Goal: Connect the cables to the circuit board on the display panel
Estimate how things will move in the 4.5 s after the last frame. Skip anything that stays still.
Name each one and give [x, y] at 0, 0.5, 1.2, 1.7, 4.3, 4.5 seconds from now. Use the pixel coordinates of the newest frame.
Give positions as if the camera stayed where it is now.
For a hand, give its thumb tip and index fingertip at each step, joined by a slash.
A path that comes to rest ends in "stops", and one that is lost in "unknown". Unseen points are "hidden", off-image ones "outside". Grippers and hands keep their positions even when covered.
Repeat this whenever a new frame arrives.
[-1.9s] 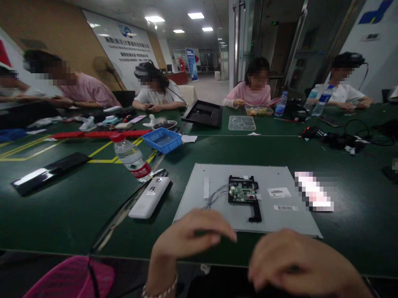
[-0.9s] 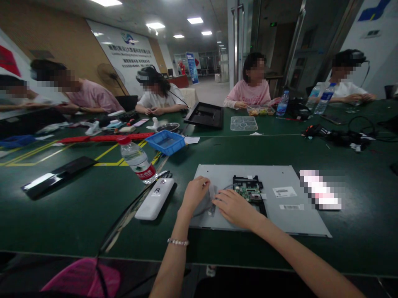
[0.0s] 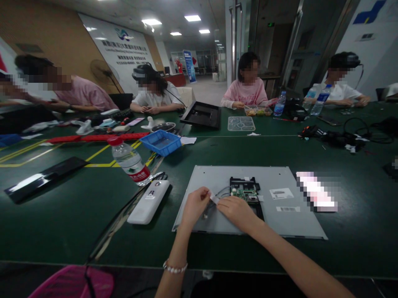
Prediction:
left hand: [211, 194]/[212, 197] [209, 195]/[211, 193] [214, 206]/[219, 197] [213, 206]/[218, 196] unknown

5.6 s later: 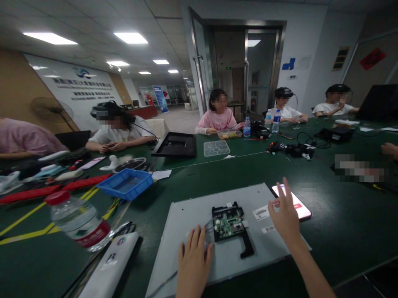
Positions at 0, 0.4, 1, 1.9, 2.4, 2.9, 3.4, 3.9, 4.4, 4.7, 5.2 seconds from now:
right hand: [273, 203]/[272, 187] [256, 219]/[247, 216] [323, 232]/[333, 198] [261, 221]/[252, 220] [259, 215]/[252, 208] [253, 226]/[248, 220] [250, 222]/[248, 224] [248, 225]/[248, 229] [248, 224]/[247, 227] stops

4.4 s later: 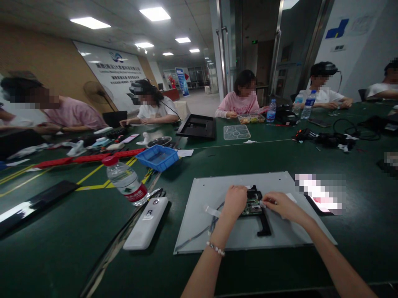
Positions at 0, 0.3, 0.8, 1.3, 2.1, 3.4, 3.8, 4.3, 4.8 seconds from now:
small white tape piece: [262, 203] [262, 202] [262, 203] [262, 202] [274, 197] [276, 201] stops
left hand: [245, 194]/[246, 195] [246, 191]/[246, 192] [248, 191]/[249, 192] [249, 191]/[249, 192] [245, 187]/[243, 185] [202, 208]/[210, 206] [202, 207]/[210, 202] [234, 198]/[234, 187] [244, 196]/[243, 188]
right hand: [264, 204]/[262, 206] [263, 204]/[262, 205] [264, 204]/[262, 205] [265, 202]/[263, 203] [275, 196]/[273, 191] [276, 199]/[271, 195] [276, 198]/[272, 193] stops

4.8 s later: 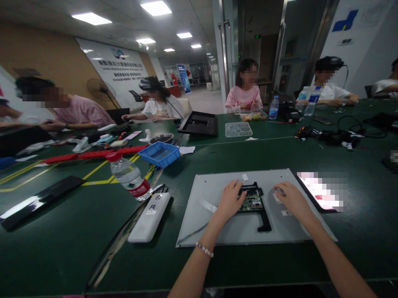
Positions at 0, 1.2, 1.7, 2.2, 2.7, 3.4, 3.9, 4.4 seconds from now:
small white tape piece: [245, 176] [245, 176] [245, 176] [245, 176] [245, 177] [245, 177] [251, 172] [255, 175]
right hand: [278, 193]/[273, 189] [251, 184]/[246, 183] [249, 184]/[245, 176] [247, 185]/[241, 182] [248, 181]/[244, 181] [248, 180]/[245, 179] [253, 174]/[251, 174] [257, 177]/[255, 176]

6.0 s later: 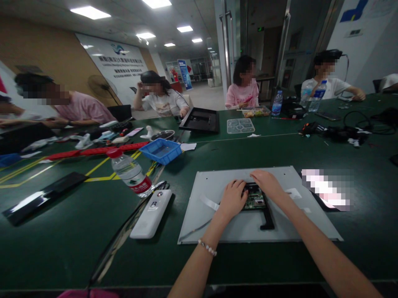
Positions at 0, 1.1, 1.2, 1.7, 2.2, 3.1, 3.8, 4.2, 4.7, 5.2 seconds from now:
small white tape piece: [251, 176] [247, 180] [246, 180] [246, 180] [245, 180] [245, 181] [261, 171] stops
left hand: [246, 191]/[248, 184] [245, 190]/[247, 184] [245, 190]/[247, 184] [245, 190]/[246, 184] [245, 190]/[247, 185] [244, 189]/[245, 183] [246, 188]/[245, 181] [233, 181]/[233, 173] [219, 203]/[216, 189] [209, 202]/[214, 188]
right hand: [253, 176]/[250, 177] [253, 183]/[249, 185] [253, 183]/[248, 184] [253, 182]/[250, 185] [250, 183]/[247, 185] [250, 181]/[248, 184] [269, 173]/[262, 171] [282, 190]/[276, 184] [284, 193]/[279, 186] [286, 189]/[280, 183]

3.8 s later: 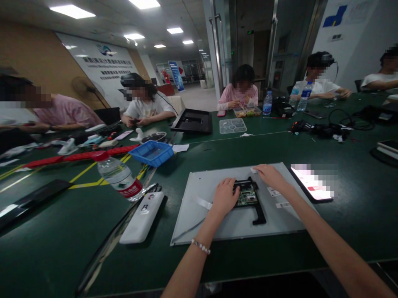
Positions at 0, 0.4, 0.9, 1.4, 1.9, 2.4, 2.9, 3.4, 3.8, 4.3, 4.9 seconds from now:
small white tape piece: [253, 170] [254, 170] [254, 170] [254, 170] [255, 172] [252, 169] [234, 176] [232, 177] stops
left hand: [238, 187]/[238, 179] [225, 180]/[225, 173] [211, 203]/[209, 189] [201, 203]/[207, 188] [215, 190]/[220, 173] [239, 206]/[233, 174] [238, 210]/[234, 174] [238, 208]/[236, 177] [239, 209]/[235, 177] [238, 208]/[232, 175] [253, 205]/[259, 193]
right hand: [260, 171]/[253, 169] [273, 187]/[267, 181] [276, 190]/[270, 183] [277, 186]/[271, 180] [259, 175]/[255, 171] [256, 171]/[252, 170] [240, 176]/[236, 174] [237, 181]/[234, 182] [237, 182]/[232, 182] [240, 180]/[233, 172] [276, 185]/[272, 181]

